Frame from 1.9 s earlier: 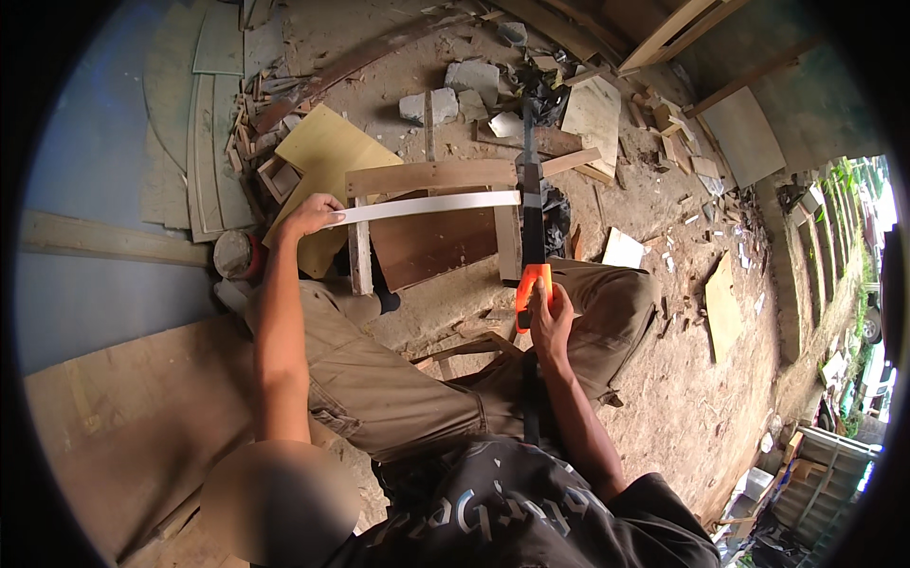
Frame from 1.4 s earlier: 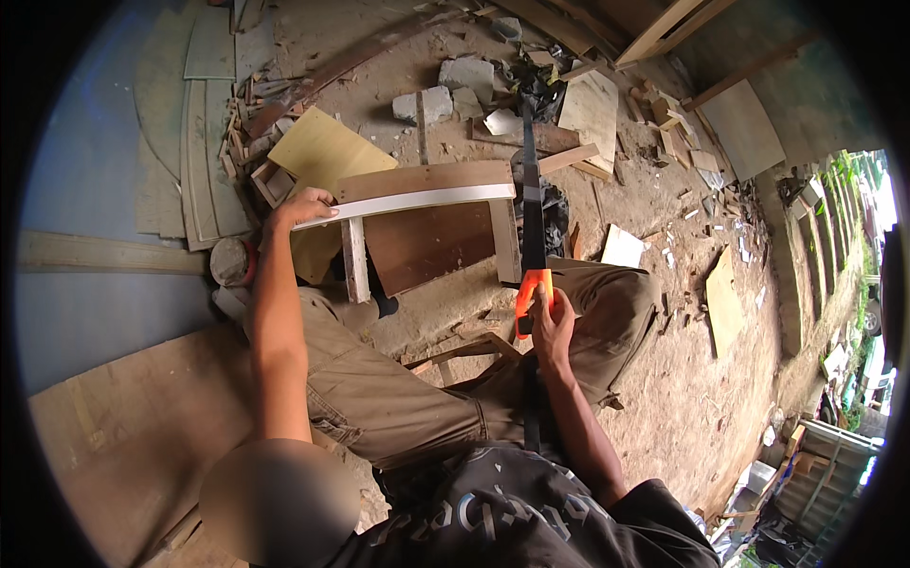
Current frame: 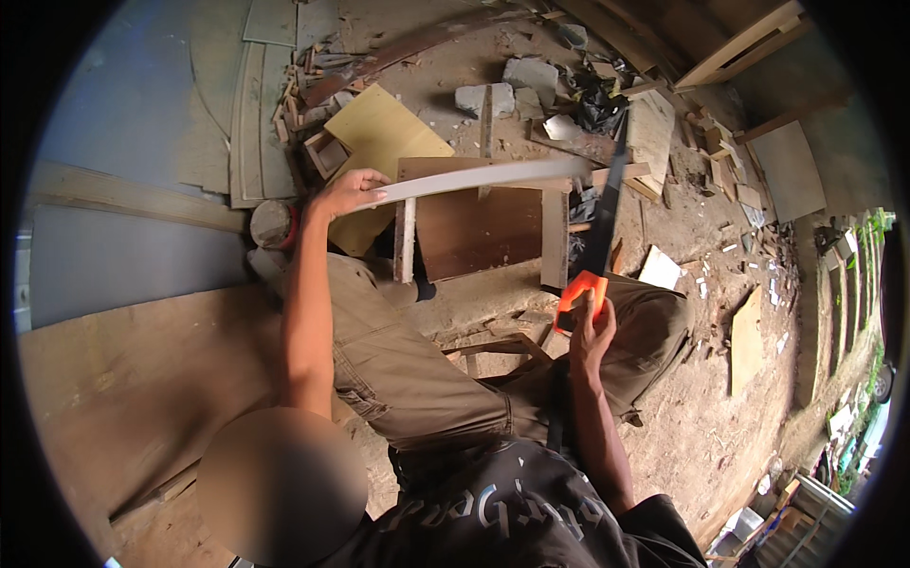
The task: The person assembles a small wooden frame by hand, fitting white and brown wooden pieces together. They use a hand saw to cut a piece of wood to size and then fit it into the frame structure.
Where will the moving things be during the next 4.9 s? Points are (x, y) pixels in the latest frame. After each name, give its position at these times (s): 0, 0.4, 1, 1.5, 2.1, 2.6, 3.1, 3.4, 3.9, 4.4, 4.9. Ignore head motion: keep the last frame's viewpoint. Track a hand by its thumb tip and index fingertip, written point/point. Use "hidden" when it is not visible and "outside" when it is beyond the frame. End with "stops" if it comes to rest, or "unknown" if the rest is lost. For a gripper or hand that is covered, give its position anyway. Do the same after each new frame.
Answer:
hand saw with orange handle: (600, 244) (588, 234) (652, 218) (613, 210) (617, 205) (615, 204) (613, 203) (615, 202) (619, 219) (611, 235) (578, 262)
long white wooden strip: (476, 175) (436, 213) (516, 220) (504, 204) (507, 196) (507, 195) (504, 194) (506, 190) (504, 191) (527, 193) (519, 200)
left hand: (385, 193)/(388, 185) (490, 246)/(485, 238) (447, 204)/(452, 205) (397, 197)/(388, 201) (395, 192)/(390, 187) (397, 190)/(391, 183) (398, 191)/(387, 185) (405, 190)/(386, 182) (409, 191)/(387, 183) (544, 215)/(541, 155) (541, 188)/(524, 165)
right hand: (589, 294)/(584, 300) (562, 290)/(574, 285) (637, 235)/(630, 240) (606, 223)/(603, 230) (605, 209)/(600, 218) (607, 209)/(601, 217) (601, 207)/(595, 217) (599, 201)/(594, 209) (606, 215)/(606, 233) (599, 272)/(601, 272) (577, 302)/(581, 298)

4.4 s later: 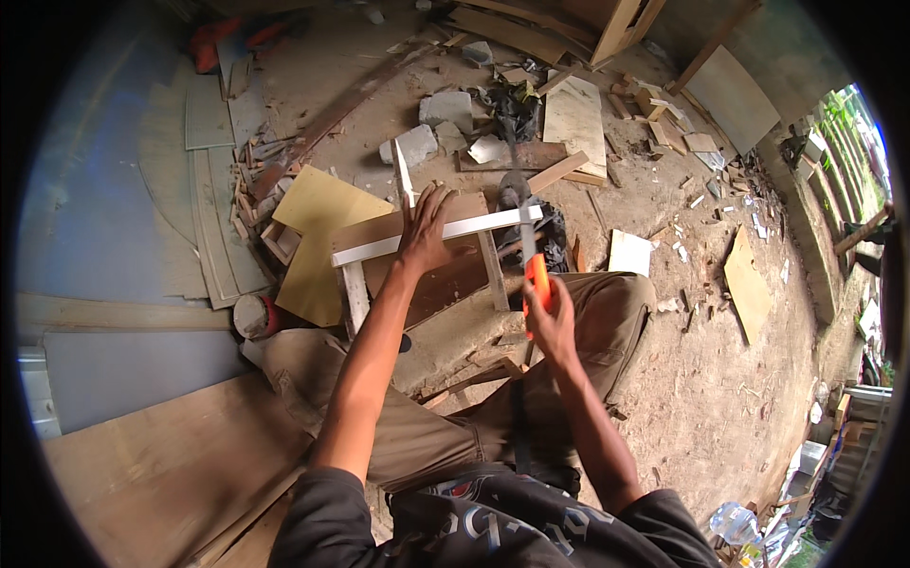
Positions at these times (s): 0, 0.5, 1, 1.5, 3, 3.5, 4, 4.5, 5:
hand saw with orange handle: (530, 244) (509, 280) (507, 280) (509, 272) (510, 286) (517, 280) (527, 274) stops
left hand: (470, 245)/(447, 191) (468, 218)/(446, 202) (468, 220)/(447, 202) (470, 220)/(447, 199) (469, 216)/(447, 200) (469, 212)/(447, 197) (473, 209)/(446, 194) (471, 195)/(447, 195) (473, 192)/(450, 196)
right hand: (528, 284)/(534, 283) (517, 320)/(522, 314) (514, 315)/(518, 312) (518, 313)/(520, 311) (521, 322)/(523, 321) (534, 317)/(538, 321) (536, 330)/(544, 312) (539, 309)/(548, 327) (537, 314)/(548, 332)

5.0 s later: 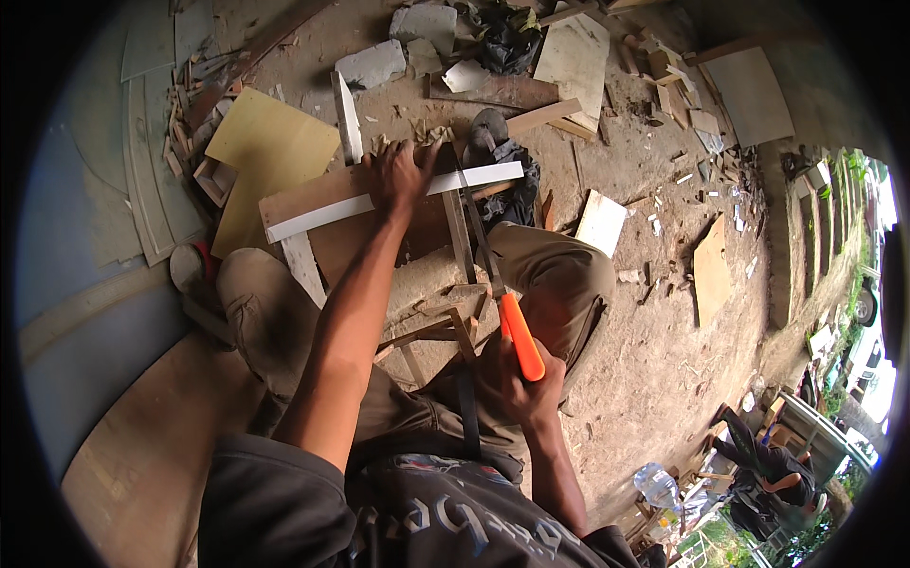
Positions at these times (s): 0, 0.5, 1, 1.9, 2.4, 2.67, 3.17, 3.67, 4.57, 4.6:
hand saw with orange handle: (495, 277) (508, 266) (488, 250) (493, 270) (492, 278) (484, 242) (494, 280) (485, 243) (483, 231) (479, 206)
left hand: (443, 146)/(413, 144) (442, 146)/(414, 152) (439, 145)/(410, 140) (436, 141)/(409, 143) (437, 145)/(411, 144) (436, 148)/(409, 144) (427, 143)/(413, 149) (414, 144)/(407, 151) (416, 152)/(409, 149) (417, 154)/(411, 149)
right hand: (502, 342)/(511, 358) (514, 336)/(512, 343) (495, 312)/(490, 315) (502, 333)/(502, 344) (504, 345)/(501, 343) (496, 303)/(496, 323) (508, 347)/(506, 362) (497, 303)/(497, 319) (498, 294)/(493, 292) (493, 269)/(489, 269)

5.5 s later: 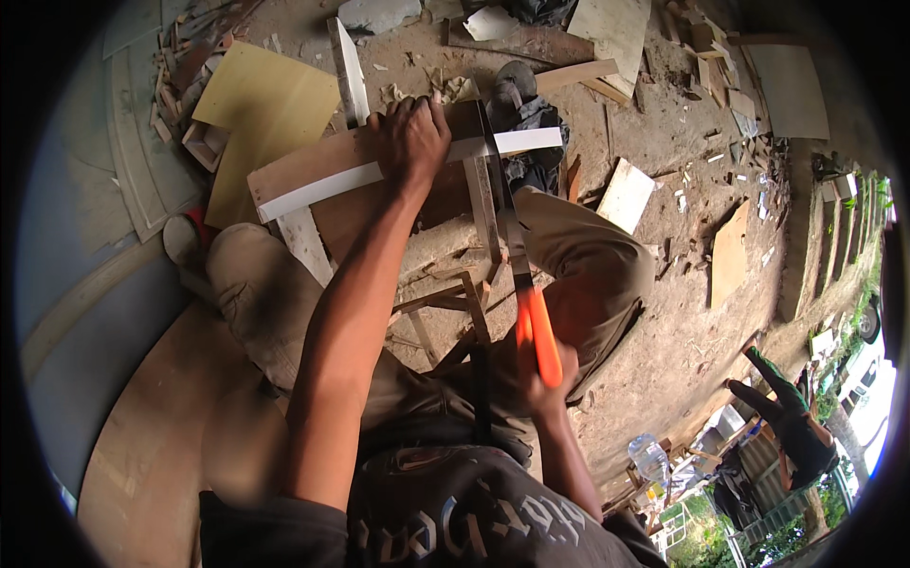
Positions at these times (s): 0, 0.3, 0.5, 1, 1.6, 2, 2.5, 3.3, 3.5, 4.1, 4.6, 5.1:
hand saw with orange handle: (518, 263) (513, 172) (505, 197) (509, 162) (494, 146) (507, 242) (505, 139) (524, 190) (508, 205) (509, 203) (510, 209) (514, 276)
left hand: (435, 102)/(427, 109) (441, 100)/(430, 110) (436, 102)/(427, 110) (438, 96)/(427, 104) (435, 113)/(425, 108) (428, 94)/(419, 104) (433, 100)/(423, 106) (432, 90)/(417, 101) (438, 90)/(421, 90) (437, 152)/(441, 84) (451, 154)/(438, 93) (447, 155)/(434, 101)
right hand: (525, 334)/(524, 345) (518, 249)/(518, 266) (511, 271)/(510, 286) (508, 235)/(508, 254) (484, 193)/(488, 217) (504, 307)/(502, 319) (505, 206)/(508, 224) (529, 247)/(532, 259) (500, 273)/(511, 272) (514, 259)/(514, 249) (505, 271)/(508, 294) (510, 360)/(512, 368)

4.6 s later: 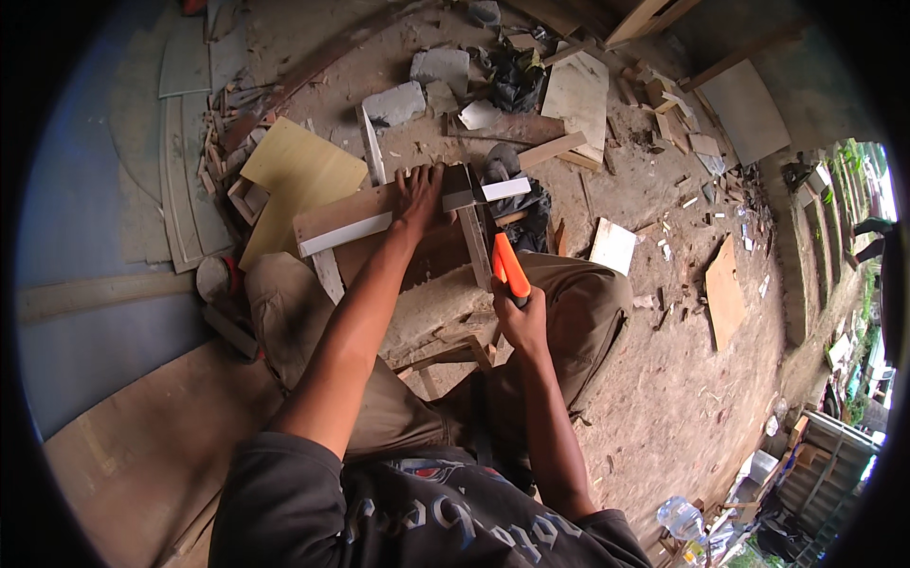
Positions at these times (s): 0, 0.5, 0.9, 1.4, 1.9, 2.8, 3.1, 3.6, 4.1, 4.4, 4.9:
hand saw with orange handle: (492, 231) (502, 285) (479, 204) (486, 200) (484, 184) (523, 284) (479, 181) (483, 181) (483, 183) (519, 291) (509, 288)
right hand: (493, 281)/(499, 304) (505, 355)/(508, 363) (480, 262)/(482, 266) (492, 268)/(495, 276) (490, 246)/(495, 256) (538, 348)/(538, 352) (489, 231)/(495, 242) (489, 223)/(497, 236) (487, 236)/(494, 250) (535, 358)/(532, 369) (515, 349)/(516, 359)

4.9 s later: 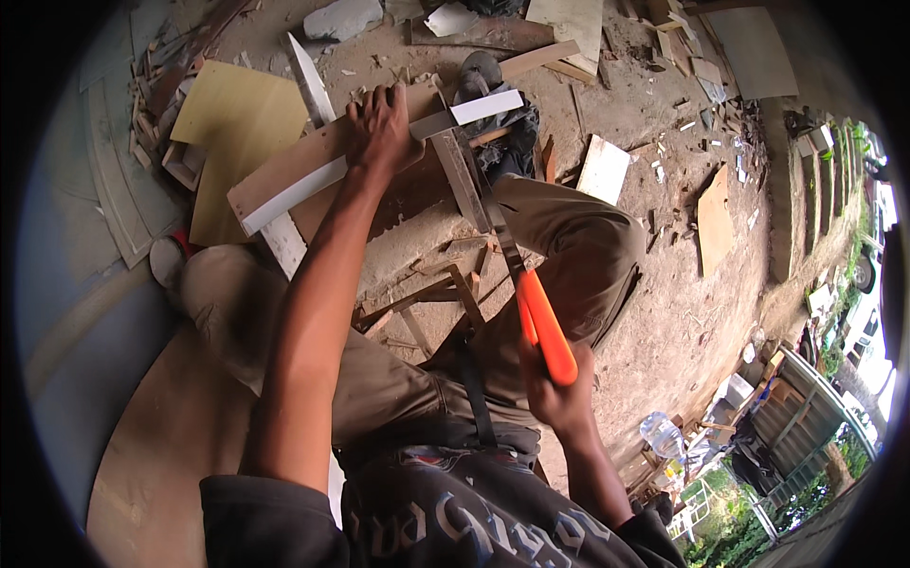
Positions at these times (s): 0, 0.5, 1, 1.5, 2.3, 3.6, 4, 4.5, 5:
hand saw with orange handle: (513, 258) (512, 255) (498, 234) (474, 140) (547, 245) (575, 236) (576, 241) (574, 239) (592, 253)
long white wooden strip: (378, 148) (375, 151) (379, 153) (363, 156) (300, 155) (327, 162) (403, 232) (413, 218) (237, 106)
wooden frame of brown rail and white panels: (334, 145) (334, 145) (334, 145) (336, 143) (309, 194) (273, 131) (291, 181) (285, 175) (281, 120)
left hand: (413, 133)/(399, 88) (418, 134)/(404, 83) (414, 132)/(409, 91) (425, 137)/(409, 86) (316, 172)/(261, 134) (264, 206)/(294, 174) (303, 195)/(336, 168) (246, 194)/(278, 173) (246, 103)/(151, 107)
right hand: (522, 340)/(523, 348) (529, 346)/(525, 344) (507, 314)/(508, 319) (478, 198)/(484, 214) (521, 278)/(519, 290) (546, 274)/(538, 291) (545, 278)/(537, 297) (545, 277)/(537, 295) (563, 286)/(555, 299)

